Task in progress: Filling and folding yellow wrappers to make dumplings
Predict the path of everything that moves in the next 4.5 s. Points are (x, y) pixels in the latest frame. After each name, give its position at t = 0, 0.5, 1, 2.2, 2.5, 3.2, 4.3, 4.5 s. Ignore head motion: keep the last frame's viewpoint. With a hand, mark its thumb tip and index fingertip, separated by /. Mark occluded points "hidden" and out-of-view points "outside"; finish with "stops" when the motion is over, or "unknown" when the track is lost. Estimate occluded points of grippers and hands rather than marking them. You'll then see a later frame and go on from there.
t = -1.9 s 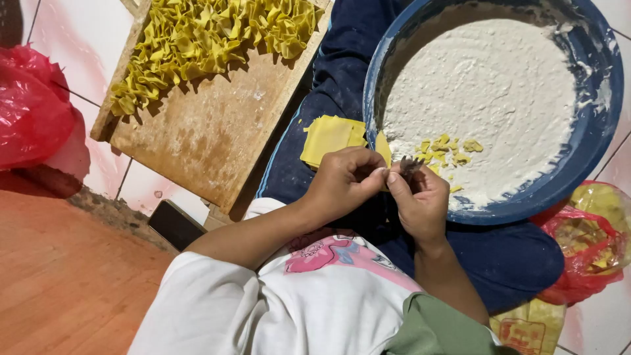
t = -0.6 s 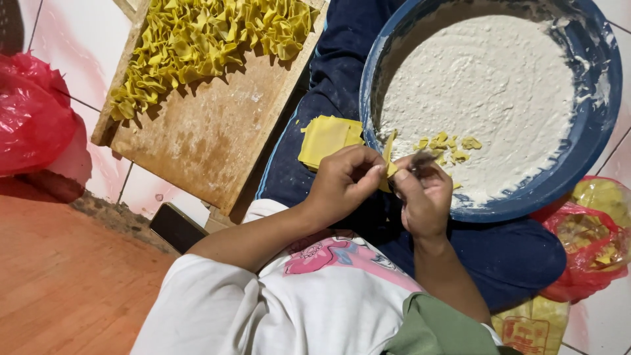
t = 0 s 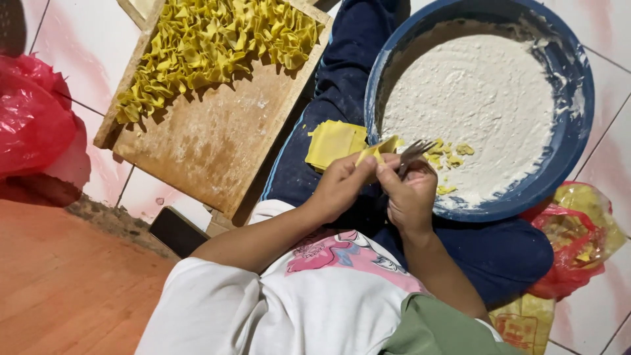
metal fork: (411, 155) (403, 144) (420, 129) (401, 160) (401, 154) (394, 137) (424, 165) (449, 157)
yellow dumpling wrapper: (376, 151) (305, 139) (278, 111) (338, 126) (339, 123) (378, 131) (392, 159) (402, 154)
left hand: (379, 155)/(395, 157) (276, 117)/(298, 105) (257, 106)/(272, 97) (319, 114)/(333, 112) (319, 114)/(332, 113) (358, 114)/(374, 114) (392, 133)/(404, 140) (386, 145)/(402, 142)
right hand: (375, 164)/(386, 167) (377, 154)/(381, 158) (417, 158)/(408, 147) (412, 168)/(406, 162) (415, 165)/(411, 160) (407, 154)/(410, 145) (395, 163)/(406, 145) (403, 160)/(416, 158)

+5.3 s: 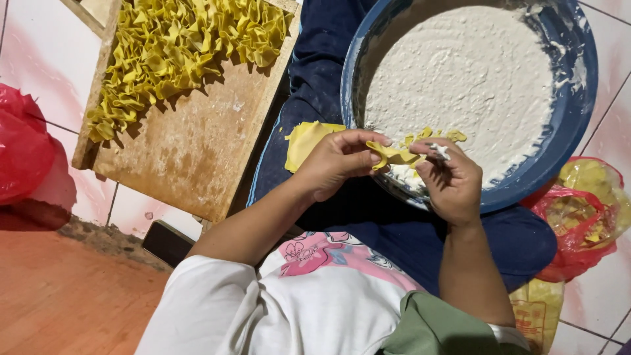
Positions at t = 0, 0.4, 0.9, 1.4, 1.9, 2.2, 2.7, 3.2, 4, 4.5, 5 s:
metal fork: (438, 153) (439, 144) (418, 148) (446, 140) (423, 130) (399, 140) (395, 142) (383, 144) (367, 141) (387, 178) (386, 186)
yellow dumpling wrapper: (393, 156) (395, 157) (395, 159) (247, 79) (262, 74) stops
yellow dumpling wrapper: (311, 141) (311, 141) (311, 141) (311, 141) (311, 141) (319, 141) (319, 142) (303, 130) (336, 132) (349, 147) (361, 168)
left hand: (381, 159)/(386, 142) (389, 158)/(391, 143) (388, 166)/(400, 144) (252, 79)/(246, 79) (270, 74)/(262, 72) (331, 174)/(328, 162) (321, 155)/(321, 156) (283, 116)/(292, 115) (316, 112)/(336, 107) (339, 117)/(360, 129) (363, 135)/(385, 127)
right hand: (413, 158)/(413, 148) (414, 155)/(411, 152) (399, 162)/(403, 155) (425, 149)/(423, 139) (425, 152)/(417, 140) (418, 152)/(414, 143) (411, 156)/(406, 148) (395, 157)/(390, 149) (386, 154)/(389, 149) (375, 160)/(377, 154) (368, 172)/(373, 158)

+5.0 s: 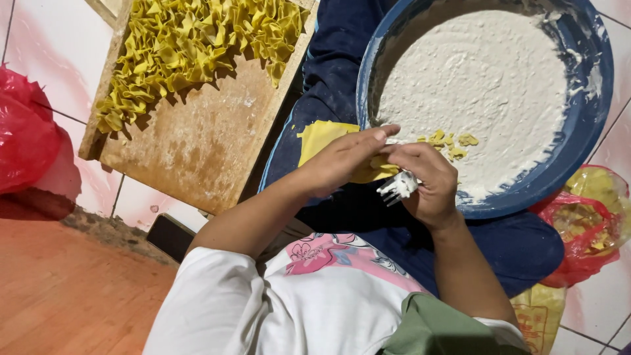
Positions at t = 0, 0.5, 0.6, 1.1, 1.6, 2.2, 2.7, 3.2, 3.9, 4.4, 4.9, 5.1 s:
metal fork: (400, 186) (413, 184) (410, 187) (440, 156) (423, 150) (413, 149) (439, 142) (426, 132) (417, 147) (403, 151) (396, 153) (402, 148)
yellow dumpling wrapper: (379, 168) (389, 164) (388, 165) (395, 161) (401, 156) (364, 144) (252, 73) (258, 73) (266, 72) stops
yellow dumpling wrapper: (320, 139) (320, 139) (320, 139) (320, 139) (320, 139) (320, 139) (320, 139) (320, 139) (349, 143) (337, 145) (319, 124) (314, 120)
left hand: (378, 134)/(399, 127) (385, 159)/(391, 148) (390, 163)/(392, 150) (386, 158)/(391, 145) (392, 161)/(399, 144) (361, 153)/(369, 135) (254, 81)/(246, 77) (282, 85)/(280, 76) (343, 168)/(341, 162) (337, 161)/(332, 159) (285, 115)/(290, 118) (280, 104)/(299, 99)
right hand: (383, 172)/(388, 158) (386, 166)/(394, 155) (383, 167)/(390, 156) (418, 159)/(414, 152) (392, 165)/(406, 154) (404, 153)/(403, 143) (421, 147)/(422, 142) (435, 151)/(432, 140) (430, 160)/(429, 151) (419, 162)/(416, 156) (410, 161)/(405, 157) (416, 160)/(414, 153)

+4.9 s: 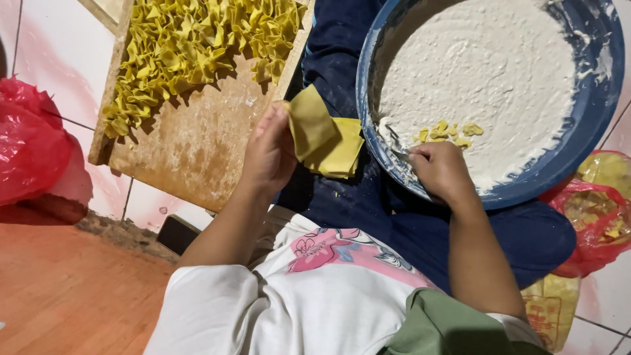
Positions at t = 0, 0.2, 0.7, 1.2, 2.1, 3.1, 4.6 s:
metal fork: (398, 146) (404, 141) (395, 142) (392, 130) (419, 169) (437, 178) (442, 158)
yellow dumpling wrapper: (311, 121) (306, 117) (324, 118) (378, 129) (415, 150) (430, 162) (454, 152)
left hand: (283, 113)/(288, 115) (277, 102)/(296, 96) (300, 109)/(314, 101) (353, 110)/(367, 108) (395, 122)/(408, 136) (410, 159)/(409, 146) (404, 168)/(428, 143)
right hand: (412, 153)/(407, 150) (419, 152)/(416, 146) (407, 152)/(404, 148) (410, 150)/(409, 138) (408, 155)/(410, 149) (405, 156)/(409, 153) (416, 153)/(427, 148)

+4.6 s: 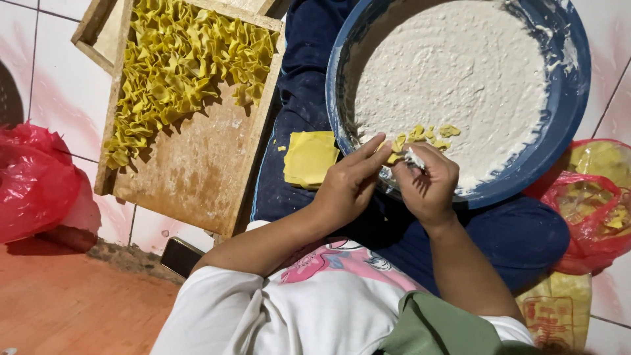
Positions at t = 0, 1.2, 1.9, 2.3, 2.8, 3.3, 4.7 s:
metal fork: (416, 160) (438, 137) (403, 126) (384, 136) (409, 148) (409, 169) (401, 165)
yellow dumpling wrapper: (392, 152) (227, 90) hidden hidden hidden hidden hidden
yellow dumpling wrapper: (311, 158) (311, 158) (311, 158) (311, 158) (313, 145) (288, 139) (307, 130)
left hand: (377, 172)/(394, 146) (227, 93)/(223, 90) (261, 95)/(284, 78) (318, 122)/(342, 100) (325, 175)/(324, 172) (268, 134)/(275, 137) (283, 122)/(304, 117)
right hand: (392, 157)/(400, 151) (421, 134)/(412, 137) (406, 144)/(394, 138) (394, 149)/(388, 138) (422, 160)/(419, 149) (433, 178)/(425, 179) (416, 174)/(413, 175)

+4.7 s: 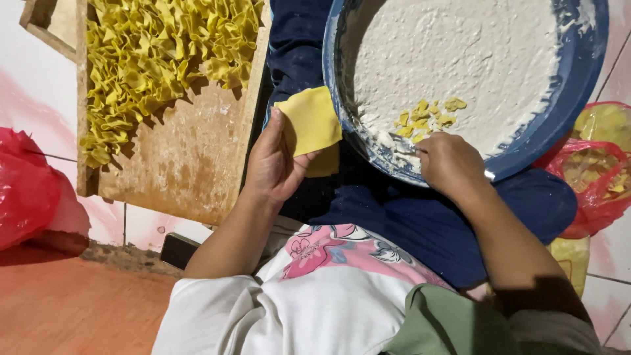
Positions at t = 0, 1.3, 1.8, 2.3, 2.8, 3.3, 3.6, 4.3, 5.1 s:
metal fork: (404, 145) (385, 132) (373, 114) (396, 113) (412, 138) (412, 150) (439, 130) (461, 129) (444, 111)
yellow dumpling wrapper: (311, 121) (309, 116) (350, 116) (333, 100) (378, 122) (370, 138) (383, 130) (399, 141) (411, 134)
left hand: (279, 111)/(301, 103) (277, 107)/(297, 102) (325, 99)/(344, 98) (303, 90)/(321, 83) (360, 86)/(374, 107) (365, 91)/(390, 90) (378, 119)/(388, 106) (386, 136)/(388, 113) (396, 133)/(396, 114)
right hand: (421, 154)/(416, 155) (401, 137)/(396, 133) (392, 130)/(391, 120) (416, 123)/(412, 121) (397, 122)/(395, 122) (384, 129)/(387, 126) (395, 121)/(400, 117) (424, 121)/(416, 110) (397, 138)/(413, 113)

